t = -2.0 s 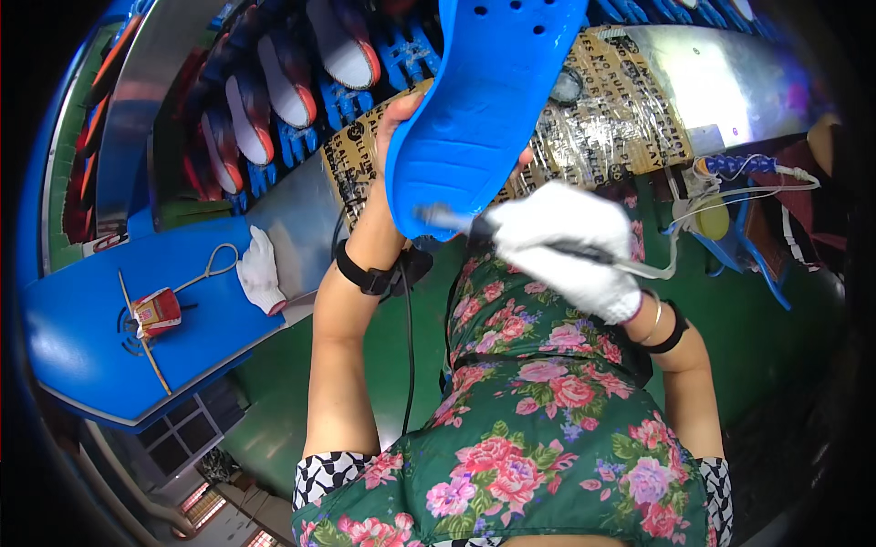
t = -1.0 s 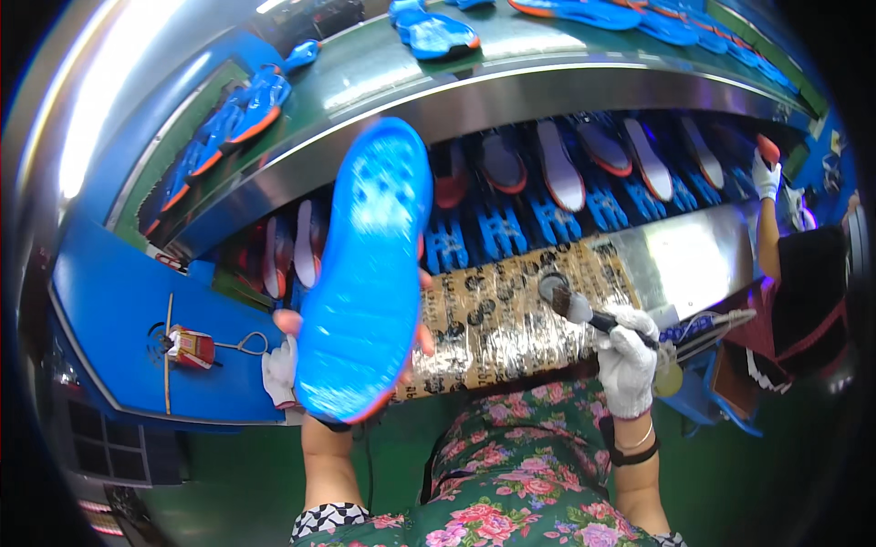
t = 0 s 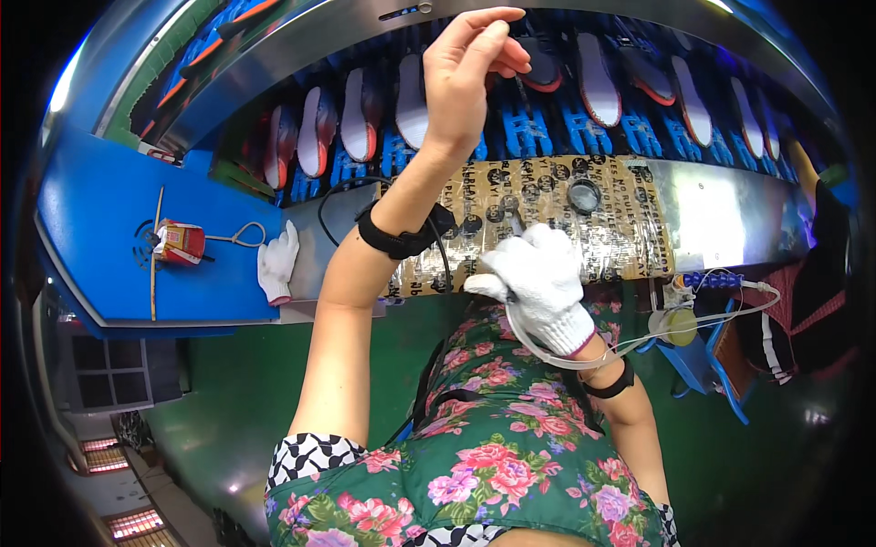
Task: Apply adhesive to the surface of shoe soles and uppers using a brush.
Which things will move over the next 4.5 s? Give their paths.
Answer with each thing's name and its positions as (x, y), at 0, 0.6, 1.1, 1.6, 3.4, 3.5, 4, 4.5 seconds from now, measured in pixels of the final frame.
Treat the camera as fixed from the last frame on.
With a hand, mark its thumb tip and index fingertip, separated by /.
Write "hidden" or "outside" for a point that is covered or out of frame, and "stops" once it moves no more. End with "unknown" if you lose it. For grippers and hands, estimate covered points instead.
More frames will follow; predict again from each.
glue brush with black handle and tube: (517, 246) (505, 244) (494, 260) (581, 236) (601, 211) (593, 212) (566, 239) (569, 215)
blue shoe sole with orange trim: hidden hidden hidden hidden (510, 290) (516, 294) (529, 277) (533, 251)
left hand: (488, 26)/(514, 16) (537, 33)/(552, 22) outside (392, 257)/(460, 274) (494, 191)/(505, 193) (512, 205)/(524, 210) (463, 231)/(548, 249) (461, 215)/(521, 203)
right hand: (480, 284)/(493, 264) (479, 259)/(496, 259) (463, 281)/(490, 275) (543, 229)/(551, 204) (628, 217)/(621, 192) (615, 220)/(608, 195) (575, 253)/(573, 229) (573, 247)/(577, 223)

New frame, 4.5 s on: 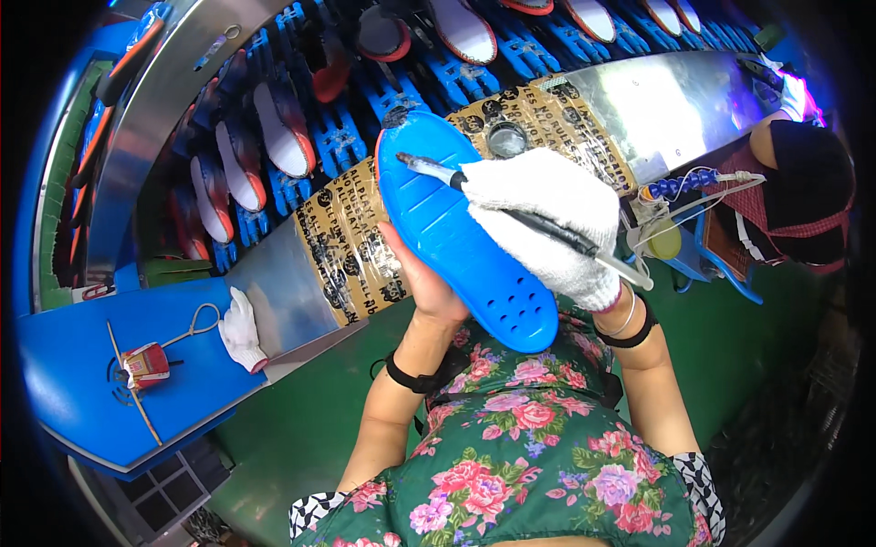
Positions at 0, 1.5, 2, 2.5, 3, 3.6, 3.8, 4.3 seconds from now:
glue brush with black handle and tube: (479, 190) (463, 282) (473, 272) (487, 272) (482, 301) (476, 306) (475, 320) (497, 221)
blue shoe sole with orange trim: (461, 235) (442, 226) (418, 211) (398, 203) (411, 191) (446, 209) (458, 215) (376, 184)
left hand: (372, 226)/(434, 181) (366, 219)/(448, 185) (350, 206)/(461, 189) (328, 205)/(431, 170) (329, 178)/(438, 148) (372, 152)/(476, 167) (405, 152)/(484, 177) (341, 182)/(366, 150)
right hand: (499, 224)/(491, 196) (488, 296)/(471, 284) (487, 300)/(473, 292) (497, 285)/(492, 273) (485, 319)/(475, 311) (488, 328)/(473, 319) (496, 337)/(480, 337) (517, 224)/(503, 203)

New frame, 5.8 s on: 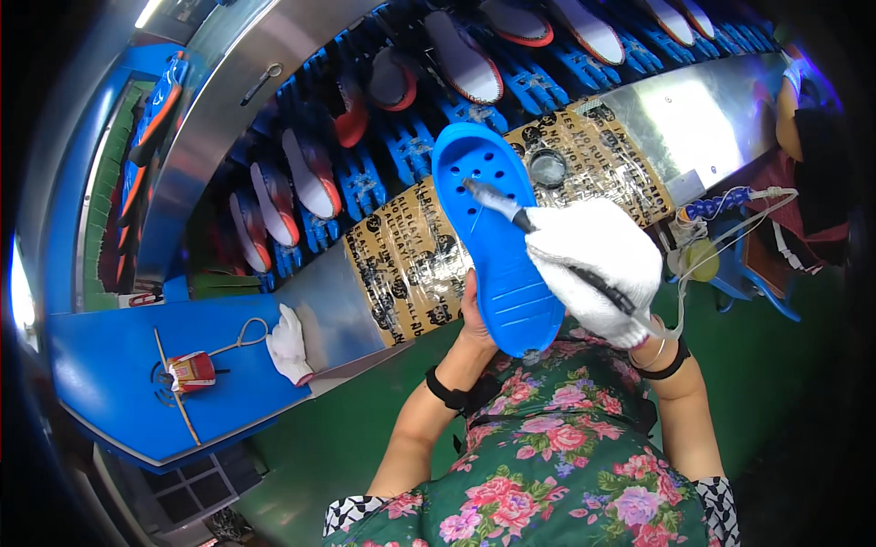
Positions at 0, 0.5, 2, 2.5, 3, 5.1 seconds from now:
glue brush with black handle and tube: (527, 222) (506, 275) (524, 297) (527, 317) (529, 334) (515, 232)
blue shoe sole with orange trim: (498, 241) (464, 201) (488, 175) (522, 182) (538, 201) (194, 73)
left hand: (462, 269)/(517, 236) (428, 235)/(508, 186) (414, 195)/(518, 171) (457, 180)/(537, 184) (460, 193)/(534, 204) (132, 153)/(182, 85)
right hand: (542, 272)/(533, 252) (521, 301)/(513, 284) (542, 321)/(526, 311) (538, 344)/(519, 340) (550, 361)/(529, 356) (522, 233)/(514, 217)

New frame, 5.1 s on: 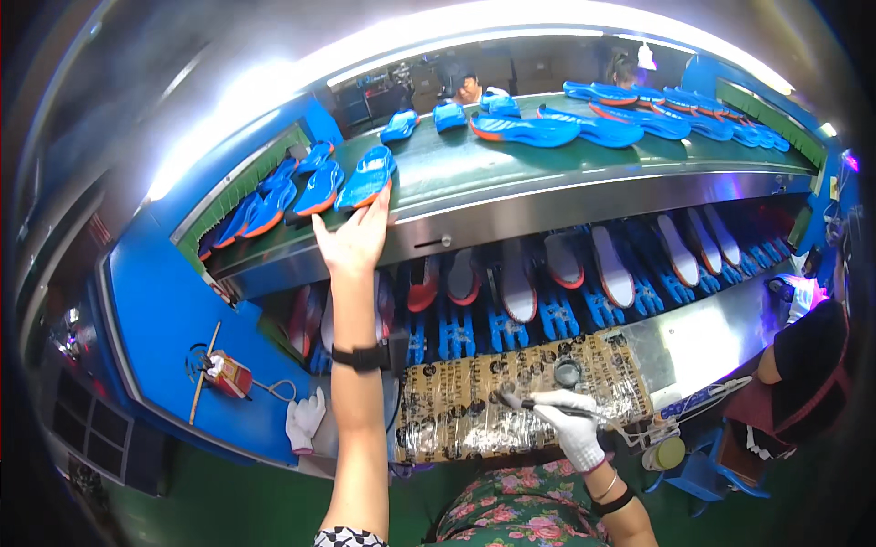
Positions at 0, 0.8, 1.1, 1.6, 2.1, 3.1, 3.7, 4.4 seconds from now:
glue brush with black handle and tube: (537, 405) (561, 399) (575, 394) (598, 394) (600, 398) (594, 355) (582, 367) (556, 393)
blue shoe sole with orange trim: (524, 131) (524, 131) (524, 131) (531, 133) (442, 161) (499, 386) (546, 386) (538, 418)
left hand: (315, 202)/(371, 190) (360, 204)/(303, 177) (449, 187)/(418, 140) (577, 164)/(545, 128) (380, 175)/(374, 156) (471, 376)/(490, 390) (486, 382)/(549, 370) (492, 404)/(539, 396)
right hand: (541, 407)/(540, 395) (569, 403)/(569, 391) (578, 399)/(579, 389) (600, 398)/(598, 389) (599, 402)/(598, 390) (598, 361)/(600, 352) (586, 380)/(590, 363) (553, 407)/(555, 399)

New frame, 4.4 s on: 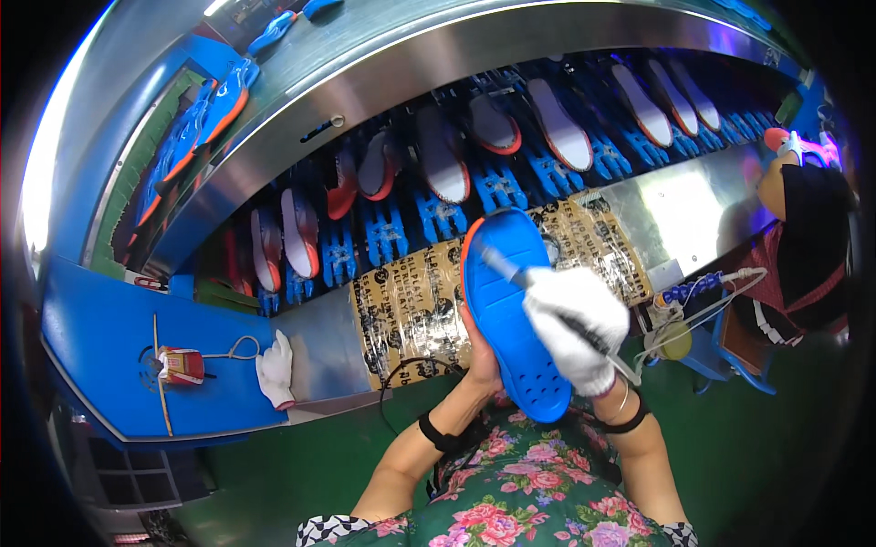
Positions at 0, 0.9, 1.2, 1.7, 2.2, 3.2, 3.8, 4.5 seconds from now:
glue brush with black handle and tube: (531, 287) (502, 329) (500, 342) (509, 330) (519, 352) (535, 301) (530, 288) (505, 285)
blue shoe sole with orange trim: (515, 315) (477, 285) (474, 282) (457, 262) (460, 263) (446, 251) (484, 296) (501, 294)
left hand: (455, 304)/(513, 280) (407, 299)/(481, 265) (410, 278)/(504, 274) (401, 267)/(498, 268) (404, 251)/(490, 243) (423, 254)/(452, 236) (434, 327)/(501, 306) (470, 308)/(513, 292)
right hand: (530, 307)/(531, 297) (519, 349)/(508, 340) (517, 357)/(513, 351) (515, 358)/(509, 349) (521, 364)/(521, 357) (539, 309)/(536, 296) (532, 299)/(528, 284) (521, 310)/(514, 294)

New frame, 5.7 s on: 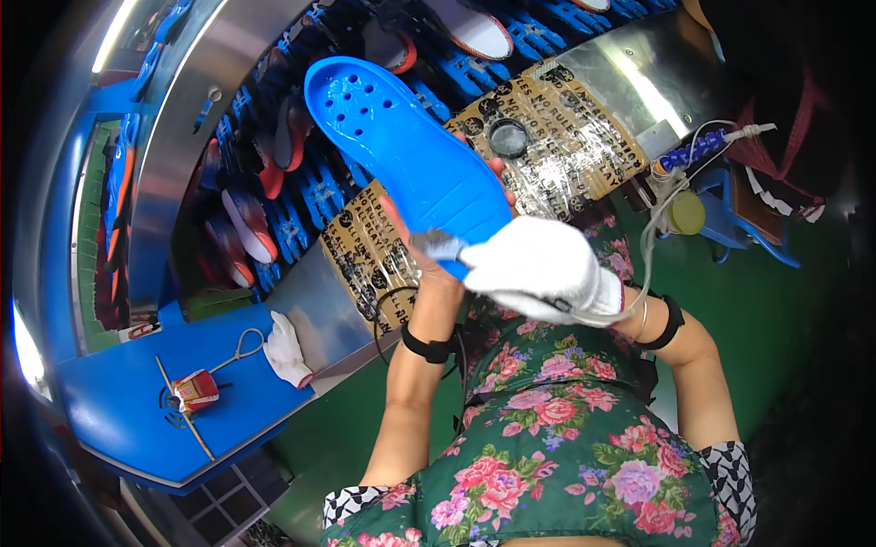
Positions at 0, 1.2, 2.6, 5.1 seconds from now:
glue brush with black handle and tube: (476, 260) (487, 287) (531, 203) (481, 262)
blue shoe sole with orange trim: (413, 164) (475, 162) (115, 197) hidden
left hand: (366, 199)/(455, 138) (406, 166)/(488, 163) (91, 270)/(120, 151) unknown
right hand: (494, 285)/(477, 276) (512, 305)/(500, 296) (545, 209)/(535, 185) (496, 295)/(463, 308)

